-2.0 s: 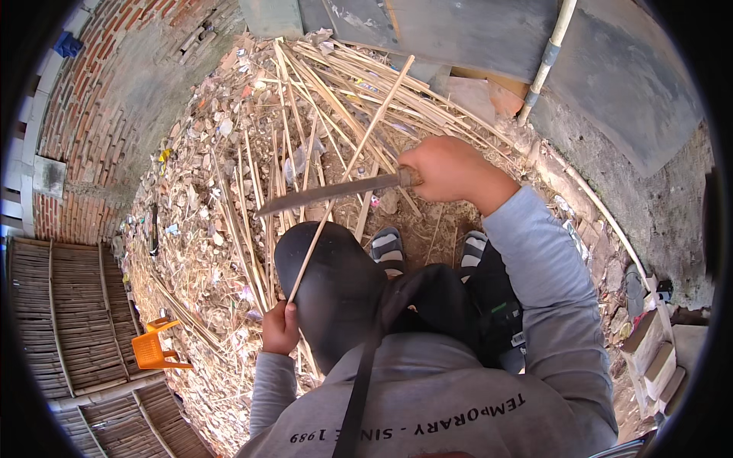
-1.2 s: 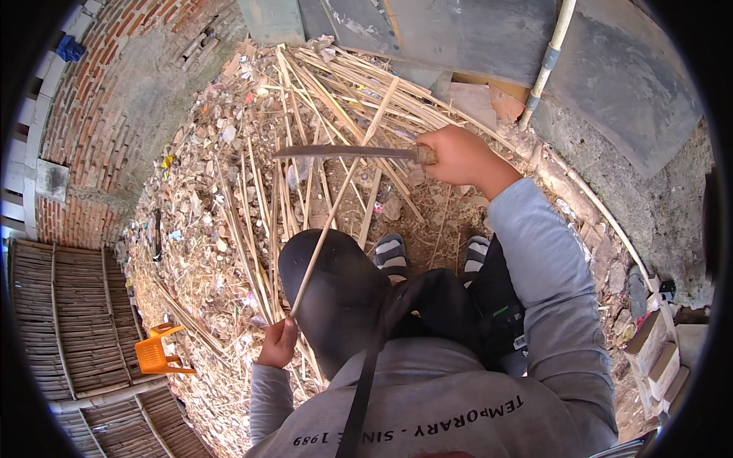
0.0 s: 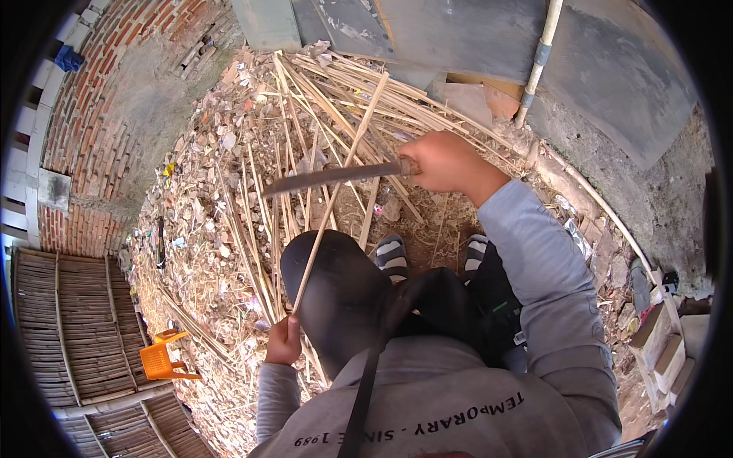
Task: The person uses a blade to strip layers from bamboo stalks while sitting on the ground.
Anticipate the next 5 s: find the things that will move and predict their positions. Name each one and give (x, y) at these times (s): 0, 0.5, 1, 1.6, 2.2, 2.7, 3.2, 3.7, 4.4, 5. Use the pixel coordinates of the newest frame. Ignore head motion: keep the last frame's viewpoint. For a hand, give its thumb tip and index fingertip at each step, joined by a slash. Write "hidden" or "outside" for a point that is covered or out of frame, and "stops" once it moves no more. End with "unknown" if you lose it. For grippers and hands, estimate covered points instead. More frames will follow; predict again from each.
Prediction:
long machete with wooden handle: (342, 174) (343, 181) (343, 179) (339, 194) (342, 182) (342, 189) (351, 156) (345, 171) (344, 172) (343, 162)
right hand: (416, 172)/(414, 162) (417, 177)/(413, 161) (417, 179)/(414, 164) (413, 185)/(407, 175) (415, 183)/(412, 170) (415, 188)/(409, 172) (420, 174)/(415, 167) (417, 182)/(415, 172) (413, 184)/(414, 174) (409, 185)/(409, 174)

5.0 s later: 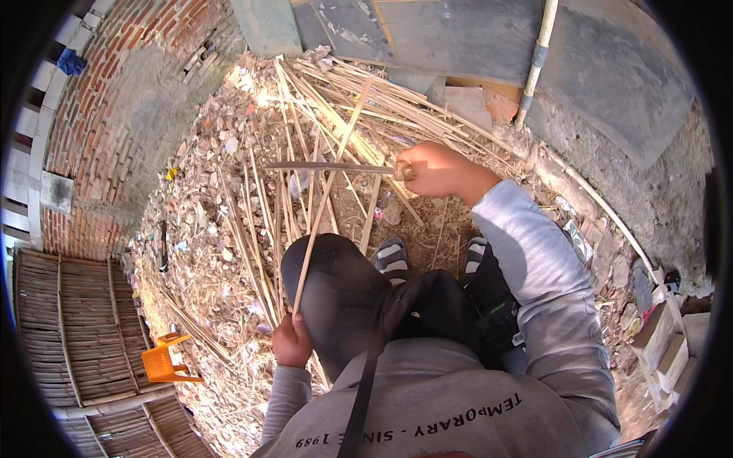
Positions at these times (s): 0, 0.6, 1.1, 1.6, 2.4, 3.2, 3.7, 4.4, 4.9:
long machete with wooden handle: (341, 167) (347, 160) (353, 149) (358, 136) (353, 151) (350, 162) (337, 190) (374, 121) (385, 115)
long thin bamboo strip: (326, 192) (329, 193) (332, 192) (332, 193) (332, 192) (334, 191) (326, 189) (331, 191) (323, 208)
right hand: (406, 188)/(406, 178) (414, 178)/(413, 170) (418, 171)/(417, 162) (420, 166)/(419, 153) (418, 173)/(415, 161) (417, 177)/(418, 166) (407, 190)/(403, 175) (432, 153)/(434, 134) (436, 149)/(440, 129)

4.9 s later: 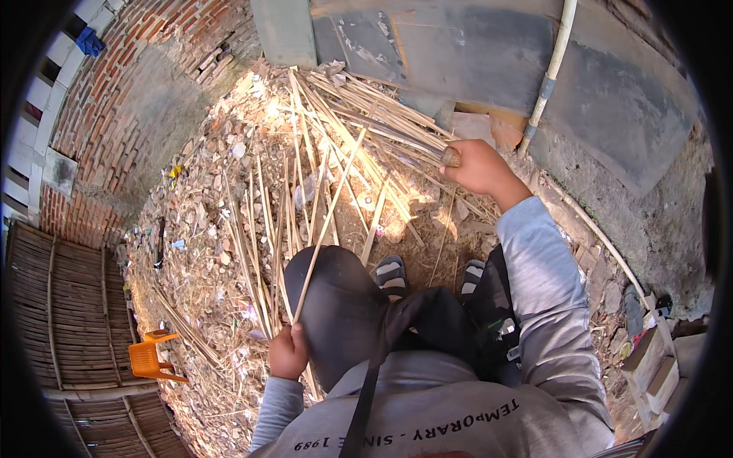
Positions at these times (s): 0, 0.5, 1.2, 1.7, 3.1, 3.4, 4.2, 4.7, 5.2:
long machete with wooden handle: (396, 136) (361, 196) (351, 205) (384, 160) (364, 183) (371, 184) (344, 209) (352, 195) (368, 171)
long thin bamboo strip: (328, 221) (351, 213) (352, 220) (352, 224) (362, 230) (360, 229) (353, 222) (357, 220) (361, 224)
right hand: (442, 173)/(447, 153) (418, 209)/(424, 196) (410, 217)/(411, 203) (420, 199)/(421, 182) (418, 210)/(413, 199) (413, 213)/(411, 202) (404, 219)/(404, 205) (414, 212)/(410, 203) (422, 199)/(420, 186)

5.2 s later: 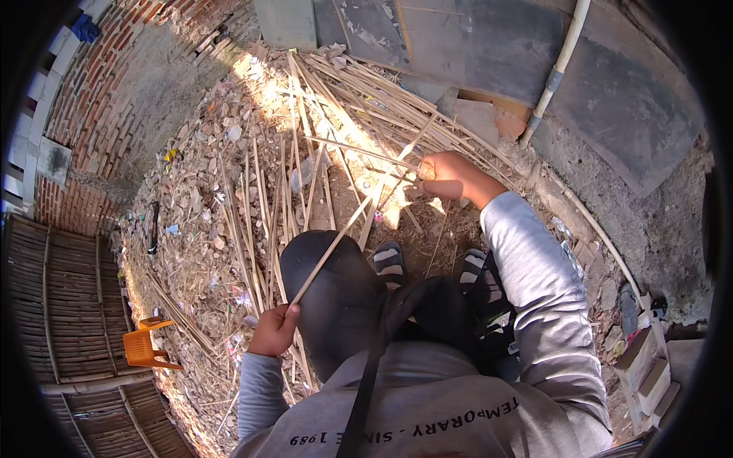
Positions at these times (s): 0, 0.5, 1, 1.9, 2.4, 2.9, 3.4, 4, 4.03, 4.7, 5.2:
long machete with wooden handle: (370, 153) (355, 179) (354, 179) (353, 176) (353, 176) (354, 173) (352, 172) (366, 156) (367, 157) (361, 173) (385, 155)
right hand: (425, 184)/(423, 172) (412, 202)/(415, 195) (413, 200)/(417, 194) (411, 201)/(416, 194) (412, 200)/(416, 194) (410, 201)/(414, 194) (410, 202)/(413, 195) (425, 187)/(421, 179) (426, 186)/(422, 179) (421, 193)/(418, 184) (425, 186)/(428, 168)

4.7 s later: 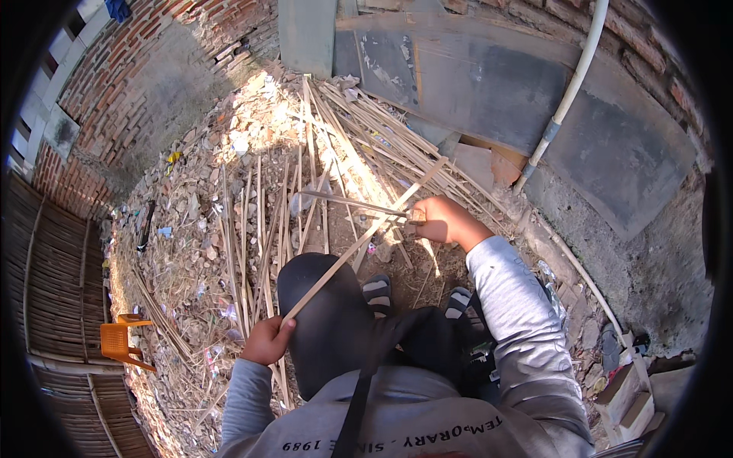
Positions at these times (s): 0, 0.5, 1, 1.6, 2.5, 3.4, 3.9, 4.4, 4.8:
long machete with wooden handle: (363, 205) (387, 191) (380, 192) (352, 216) (375, 187) (363, 201) stops
right hand: (417, 230)/(415, 222) (422, 224)/(425, 207) (419, 228)/(424, 214) (412, 235)/(411, 227) (417, 226)/(420, 210) (414, 228)/(415, 217) stops

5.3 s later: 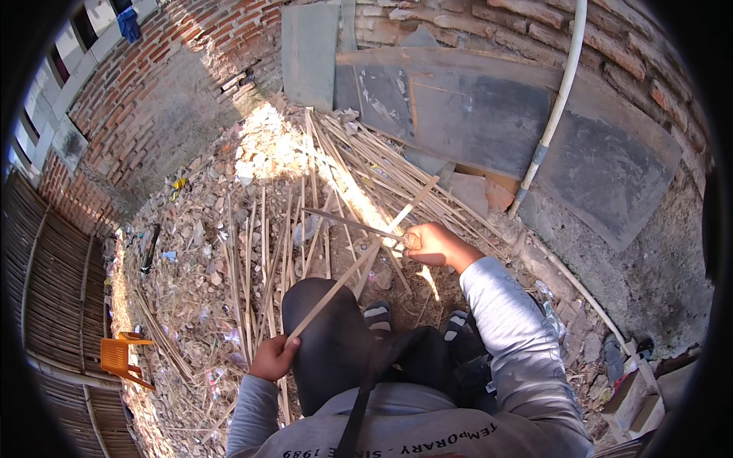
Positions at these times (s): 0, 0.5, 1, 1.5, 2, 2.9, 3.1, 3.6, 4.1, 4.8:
long machete with wooden handle: (362, 227) (357, 229) (357, 237) (386, 224) (364, 233) (354, 243) (387, 222) (383, 218) (367, 232) (367, 228)
right hand: (408, 254)/(412, 244) (410, 252)/(409, 238) (416, 257)/(411, 248) (423, 253)/(427, 241) (418, 253)/(416, 245) (408, 260)/(410, 253) (422, 252)/(421, 244) (420, 249)/(423, 239) (411, 257)/(417, 250) (413, 257)/(414, 247)

